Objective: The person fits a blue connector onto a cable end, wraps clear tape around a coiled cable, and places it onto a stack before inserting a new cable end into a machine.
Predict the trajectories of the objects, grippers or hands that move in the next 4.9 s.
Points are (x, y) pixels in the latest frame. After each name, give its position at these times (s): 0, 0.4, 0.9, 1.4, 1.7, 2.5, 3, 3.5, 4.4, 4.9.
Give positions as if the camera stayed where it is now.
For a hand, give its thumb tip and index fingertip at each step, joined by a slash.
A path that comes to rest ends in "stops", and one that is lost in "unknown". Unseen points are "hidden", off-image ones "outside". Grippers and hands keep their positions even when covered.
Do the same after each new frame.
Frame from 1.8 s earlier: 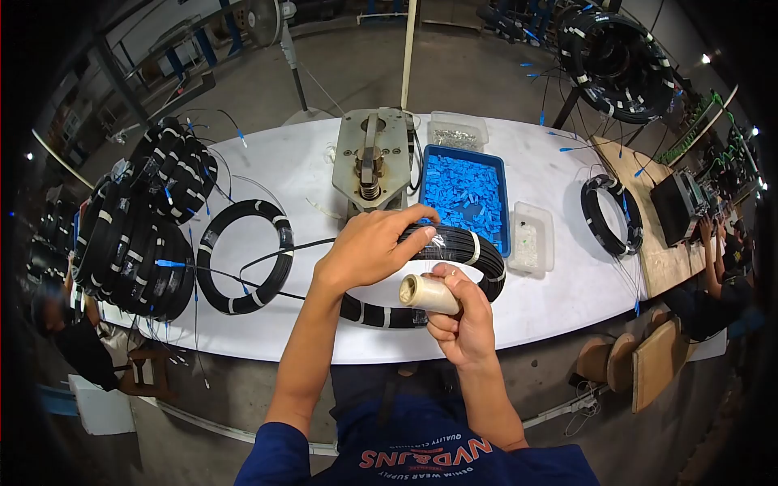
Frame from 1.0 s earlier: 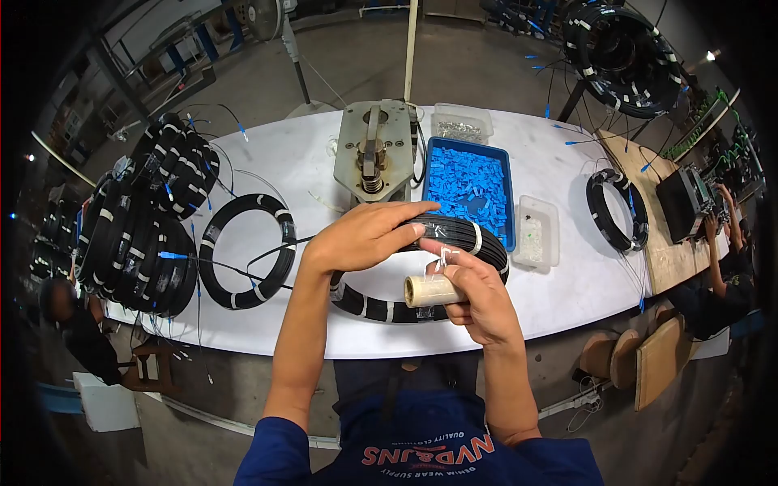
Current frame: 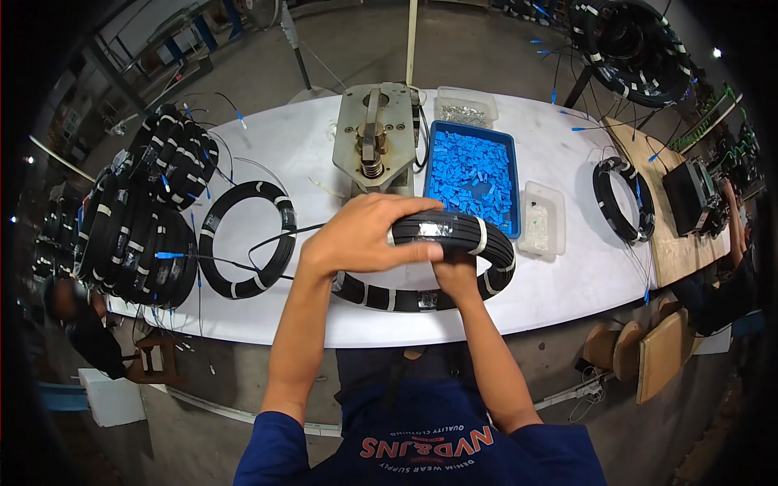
black coiled cable with blue connectors: (422, 260) (419, 266) (414, 264) (414, 261) (418, 266) (413, 263) (413, 263) (401, 254) (410, 255) (403, 265)
roll of clear tape: (428, 227) (426, 186) (420, 185) (419, 175) (423, 181) (425, 182) (398, 258) (410, 293) (423, 249) (423, 249)
left hand: (431, 257)/(436, 205) (429, 246)/(426, 200) (406, 194)/(399, 174) (405, 180)/(394, 162) (413, 187)/(402, 161) (434, 244)/(409, 210) (407, 233)/(424, 196) (411, 222)/(406, 182) (403, 231)/(428, 176) (349, 279)/(343, 226)
right hand: (426, 245)/(424, 229) (418, 200)/(424, 178) (410, 206)/(433, 168) (426, 326)/(419, 297) (414, 198)/(420, 154) (426, 209)/(428, 183) (393, 259)/(400, 251) (396, 300)/(406, 273) (426, 274)/(439, 255) (453, 278)/(460, 272)

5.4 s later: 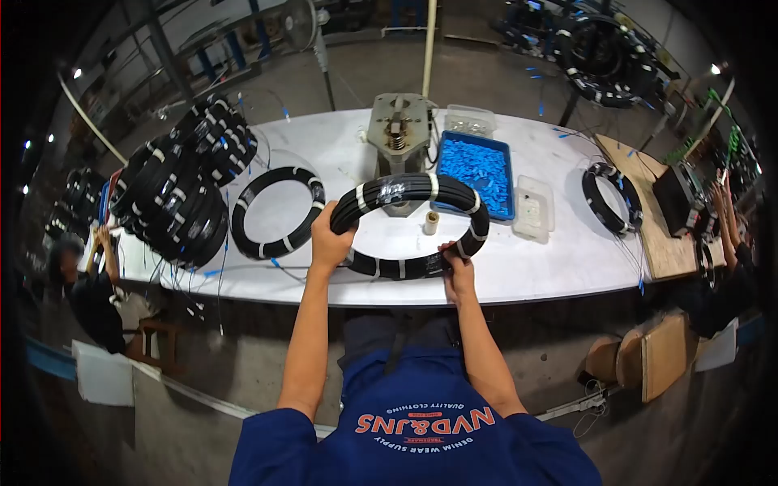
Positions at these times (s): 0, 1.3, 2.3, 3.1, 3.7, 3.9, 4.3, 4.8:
black coiled cable with blue connectors: (407, 226) (542, 240) (614, 201) (620, 192) stops
left hand: (355, 220)/(350, 210) (498, 249)/(488, 228) (596, 184)/(593, 189) (597, 167)/(582, 158) (509, 161)/(509, 160) (448, 216)/(452, 212) (407, 252)/(405, 247) (429, 222)/(430, 212)
right hand: (445, 252)/(450, 242) (550, 310)/(561, 304) (631, 223)/(633, 226) (630, 219)/(638, 231) (543, 214)/(550, 206) (485, 231)/(490, 221) (430, 231)/(442, 213) (442, 217)/(439, 210)

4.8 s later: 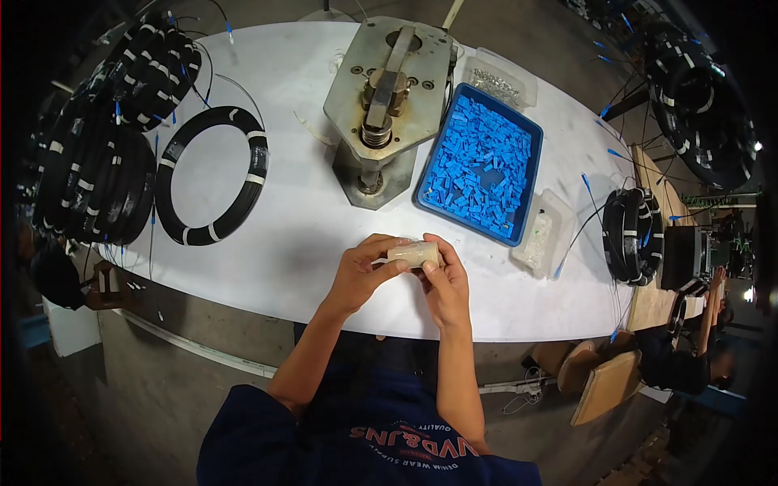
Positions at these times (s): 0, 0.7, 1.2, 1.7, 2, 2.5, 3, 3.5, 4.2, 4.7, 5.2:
roll of clear tape: (413, 255) (418, 279) (479, 290) (552, 300) (563, 287) stops
black coiled cable with blue connectors: (148, 57) (148, 57) (148, 57) (148, 57) (148, 57) (148, 57) (148, 57) (148, 57) (141, 51) (146, 54) (167, 13)
left hand: (404, 265)/(409, 244) (392, 266)/(414, 275) (464, 315)/(481, 289) (537, 313)/(557, 294) (546, 299)/(565, 280) (497, 310)/(507, 297) (267, 305)/(270, 293) (137, 212)/(140, 202) (118, 55)/(104, 61) (137, 56)/(124, 56) (152, 42)/(137, 38)
right hand: (425, 262)/(425, 237) (419, 292)/(445, 255) (471, 299)/(499, 284) (548, 303)/(561, 299) (560, 290)/(573, 288) (529, 306)/(548, 303) (351, 280)/(350, 266) (216, 121)/(221, 116) (140, 20)/(155, 12) (145, 32)/(165, 7) unknown

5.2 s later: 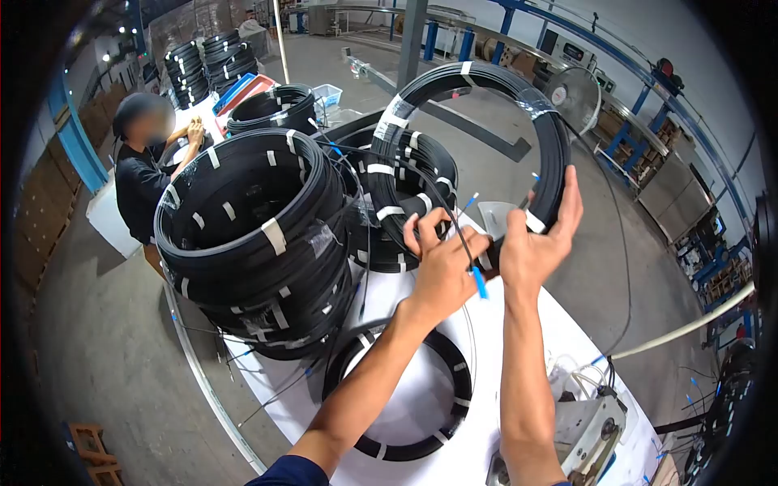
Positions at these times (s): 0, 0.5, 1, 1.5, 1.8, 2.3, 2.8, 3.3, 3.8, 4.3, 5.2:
black coiled cable with blue connectors: (468, 168) (549, 357) outside outside outside outside outside outside outside outside outside
left hand: (490, 269)/(486, 245) outside/(539, 477) outside outside outside outside outside outside outside outside outside
right hand: (523, 213)/(567, 168) (584, 478)/(633, 465) outside outside outside outside outside outside outside outside outside

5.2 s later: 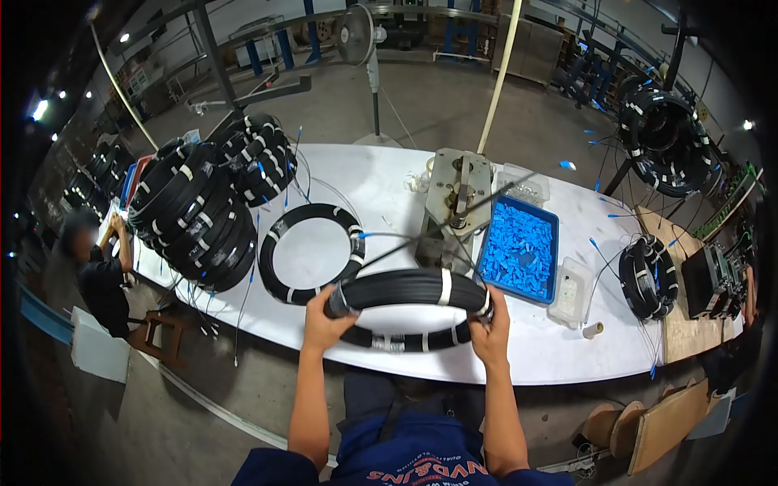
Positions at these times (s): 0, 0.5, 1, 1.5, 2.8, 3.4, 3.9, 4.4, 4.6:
black coiled cable with blue connectors: (407, 310) (411, 351) (410, 349) (411, 354) (409, 361) (409, 361) (406, 361) (409, 360) (412, 360)
left hand: (356, 312)/(349, 294) (364, 346)/(360, 347) (351, 325)/(351, 319) (381, 301)/(365, 295) (365, 312)/(357, 329) (377, 313)/(363, 330) (376, 290)/(374, 291) (390, 279)/(387, 292) (391, 280)/(383, 293)
right hand: (475, 314)/(485, 286) (460, 335)/(461, 307) (458, 326)/(458, 302) (459, 307)/(459, 301) (465, 306)/(485, 284) (473, 311)/(500, 288) (468, 305)/(468, 296) (463, 309)/(466, 301) (460, 306)/(464, 305)

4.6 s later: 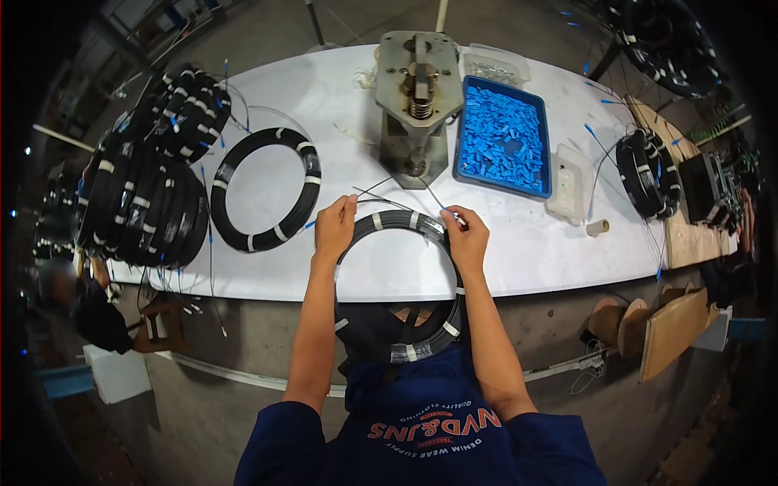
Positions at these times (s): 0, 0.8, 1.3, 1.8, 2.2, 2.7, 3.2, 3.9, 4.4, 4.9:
black coiled cable with blue connectors: (399, 286) (397, 283) (411, 279) (414, 277) (416, 274) (387, 266) stops
left hand: (354, 196)/(350, 213) (351, 199)/(344, 221) (329, 215)/(332, 239) (409, 197)/(411, 177) (392, 196)/(392, 191) (403, 174)/(406, 166) (401, 164)/(395, 164) stops
right hand: (444, 212)/(447, 209) (442, 204)/(443, 211) (424, 180)/(427, 180) (420, 193)/(418, 189) (420, 192)/(420, 191) (427, 177)/(425, 179) (425, 164)/(420, 172) stops

